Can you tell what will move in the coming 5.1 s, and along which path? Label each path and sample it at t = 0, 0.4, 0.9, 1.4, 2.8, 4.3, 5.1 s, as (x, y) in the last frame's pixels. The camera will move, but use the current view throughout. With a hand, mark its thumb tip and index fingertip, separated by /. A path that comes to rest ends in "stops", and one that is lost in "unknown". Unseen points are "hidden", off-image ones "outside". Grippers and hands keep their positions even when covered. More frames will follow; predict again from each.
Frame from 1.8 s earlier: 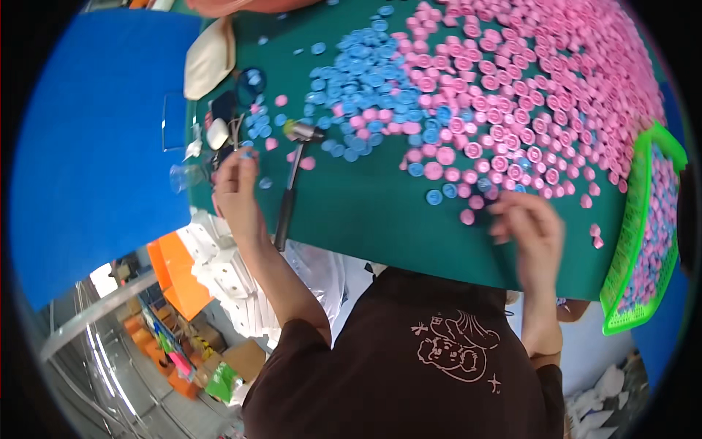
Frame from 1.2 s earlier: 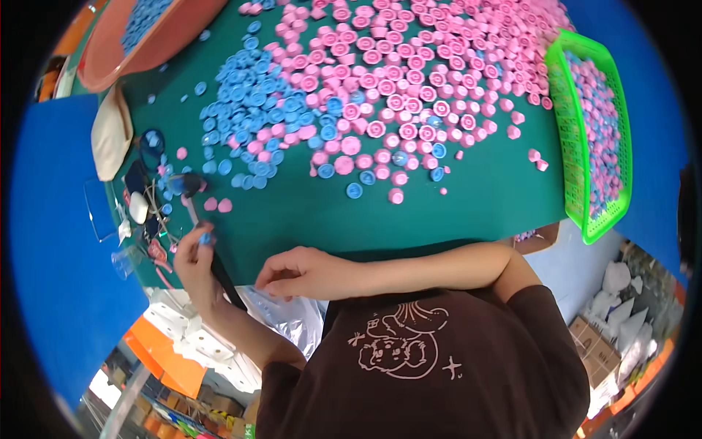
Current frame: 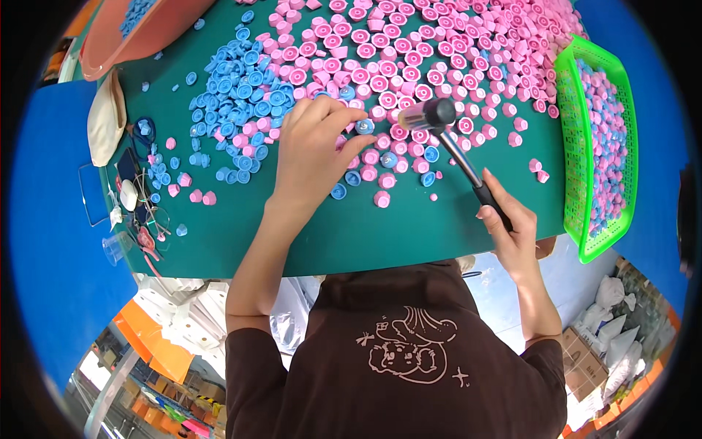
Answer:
black-handled mallet: (463, 162) (425, 160) (475, 122) (482, 123) (467, 161) (490, 164) (506, 158)
blue plastic cap: hidden hidden (258, 139) (279, 169) (400, 131) stops
left hand: (368, 140)/(359, 117) (315, 142)/(302, 125) (264, 148)/(255, 141) (283, 182)/(274, 173) (361, 164)/(358, 153) (415, 186)/(428, 174) (410, 149)/(410, 127)
right hand: (480, 207)/(485, 170) (471, 201)/(464, 162) (492, 173)/(491, 139) (499, 177)/(496, 148) (487, 209)/(487, 173) (504, 211)/(506, 177) (513, 207)/(517, 174)

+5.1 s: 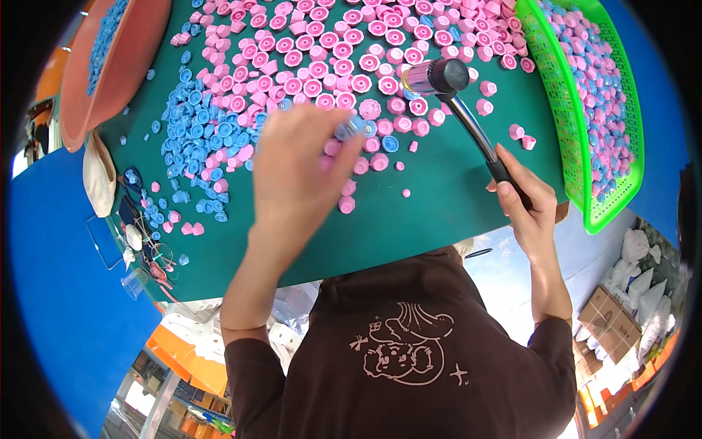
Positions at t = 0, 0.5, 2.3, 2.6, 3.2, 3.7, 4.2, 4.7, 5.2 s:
black-handled mallet: (476, 132) (445, 133) (454, 124) (468, 108) (484, 101) (468, 112) (430, 114) (418, 123) (434, 88)
blue plastic cap: (356, 124) (343, 102) stops
blue plastic cap: hidden hidden hidden hidden (209, 207) (222, 220) (307, 112) (322, 103) (323, 104)
left hand: (360, 147)/(352, 126) (345, 113)/(334, 94) (285, 108)/(270, 84) (203, 164)/(194, 156) (216, 213)/(207, 203) (230, 226)/(218, 217) (308, 125)/(304, 101) (320, 117)/(315, 93) (247, 221)/(238, 212)
right hand: (494, 185)/(494, 146) (474, 181)/(470, 142) (486, 172)/(483, 133) (495, 163)/(492, 121) (502, 153)/(497, 119) (487, 165)/(485, 128) (464, 162)/(459, 122) (455, 169)/(448, 128) (462, 146)/(456, 103)

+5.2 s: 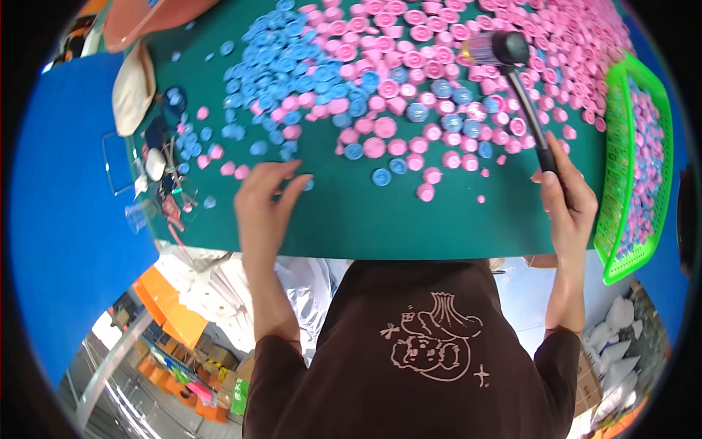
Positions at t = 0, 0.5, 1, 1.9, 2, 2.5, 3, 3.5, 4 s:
black-handled mallet: (531, 114) (515, 127) (524, 116) (503, 119) (502, 116) (518, 97) (512, 119) (501, 121) (505, 106)
blue plastic cap: (307, 183) (316, 200) (321, 200) (430, 69) stops
left hand: (302, 179)/(295, 167) (303, 207)/(297, 196) (318, 213)/(317, 193) (420, 82)/(428, 61) (409, 75)/(416, 53) (379, 82)/(378, 67) (421, 80)/(422, 59) (402, 69)/(400, 46) (347, 92)/(347, 79)
right hand: (540, 173)/(545, 134) (530, 179)/(534, 140) (538, 169)/(542, 132) (526, 170)/(528, 132) (527, 170)/(530, 128) (534, 154)/(537, 114) (530, 170)/(532, 132) (524, 168)/(524, 128) (525, 160)/(528, 121)

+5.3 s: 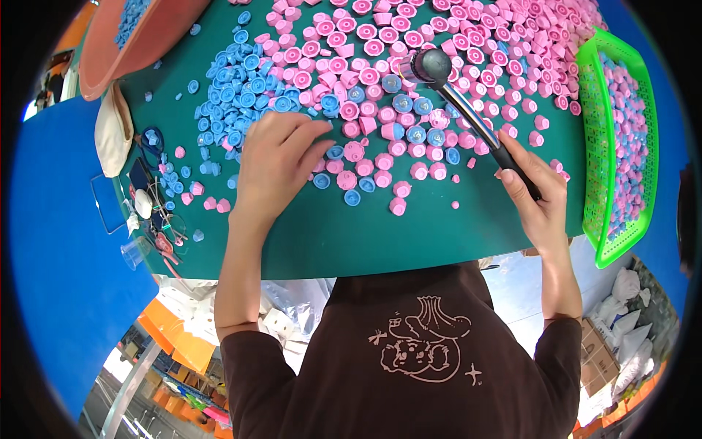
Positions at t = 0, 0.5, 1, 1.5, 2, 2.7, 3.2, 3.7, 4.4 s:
black-handled mallet: (476, 122) (481, 120) (469, 116) (434, 107) (434, 110) (473, 81) (445, 91) (424, 86) (437, 88)
blue plastic cap: hidden (328, 123) (367, 79) hidden hidden hidden hidden hidden hidden
blue plastic cap: hidden hidden hidden hidden (215, 108) (287, 197) (334, 64) (338, 66) (340, 67)
left hand: (323, 143)/(319, 132) (324, 138)/(321, 118) (367, 91)/(367, 68) (266, 98)/(254, 79) (230, 113)/(215, 97) (292, 204)/(281, 188) (337, 74)/(330, 52) (328, 80)/(321, 57) (333, 73)/(328, 60)
right hand: (501, 173)/(501, 136) (504, 171)/(504, 133) (497, 167)/(495, 126) (479, 153)/(468, 110) (481, 159)/(472, 114) (500, 141)/(494, 93) (481, 142)/(476, 100) (465, 134)/(456, 90) (473, 138)/(464, 94)

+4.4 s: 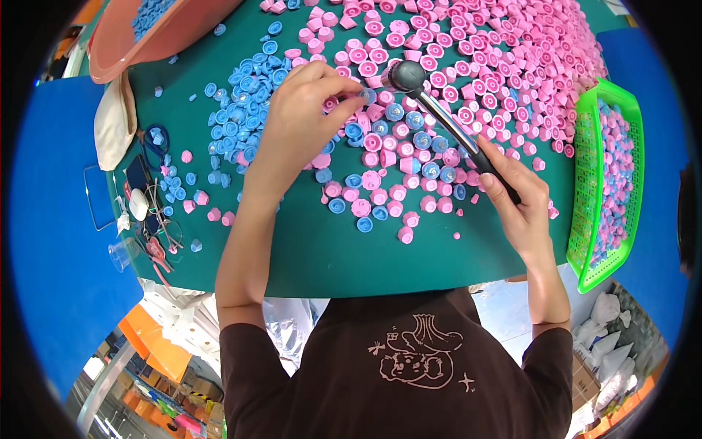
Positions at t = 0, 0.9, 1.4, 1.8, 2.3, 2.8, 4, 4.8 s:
black-handled mallet: (454, 128) (457, 117) (462, 117) (458, 120) (439, 128) (385, 139) (472, 119) (468, 115)
blue plastic cap: hidden hidden (290, 203) (301, 194) (330, 105) hidden hidden hidden
left hand: (358, 101)/(355, 87) (287, 122)/(279, 105) (291, 212)/(287, 200) (297, 199)/(296, 180) (330, 113)/(329, 94) (222, 134)/(214, 125) (239, 140)/(223, 138) (312, 206)/(305, 197)
right hand: (481, 177)/(478, 137) (482, 170)/(482, 130) (485, 170)/(486, 131) (483, 170)/(483, 132) (470, 175)/(467, 137) (435, 181)/(420, 142) (491, 172)/(491, 133) (486, 171)/(484, 133)

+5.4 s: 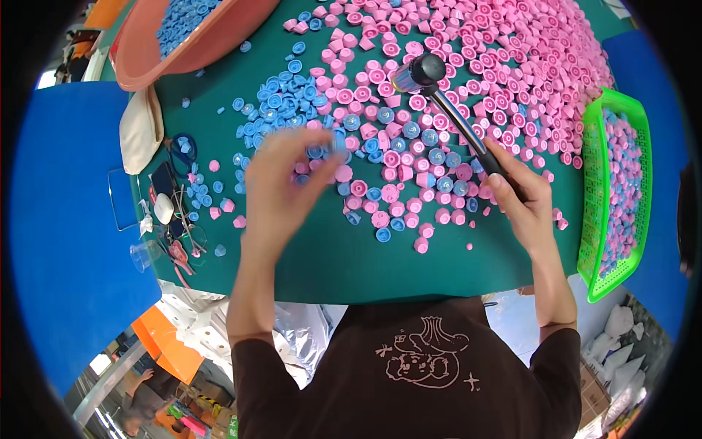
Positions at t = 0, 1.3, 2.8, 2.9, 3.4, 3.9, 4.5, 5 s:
black-handled mallet: (464, 128) (458, 86) (416, 111) (427, 105) (448, 101) (495, 92) (550, 114) (548, 183)
blue plastic cap: (339, 144) (361, 93) (342, 97) (342, 97) (342, 97) hidden hidden hidden
blue plastic cap: hidden hidden hidden hidden hidden (280, 92) (342, 245) (484, 193)
left hand: (338, 163)/(327, 144) (355, 100)/(350, 82) (288, 114)/(281, 103) (286, 116)/(281, 104) (260, 104)/(257, 95) (287, 103)/(276, 88) (341, 254)/(343, 238) (470, 202)/(482, 184)
right hand: (487, 179)/(485, 139) (485, 141)/(481, 101) (472, 149)/(454, 108) (471, 149)/(454, 112) (485, 147)/(476, 108) (501, 151)/(507, 121) (545, 162)/(534, 133) (550, 228)/(557, 199)

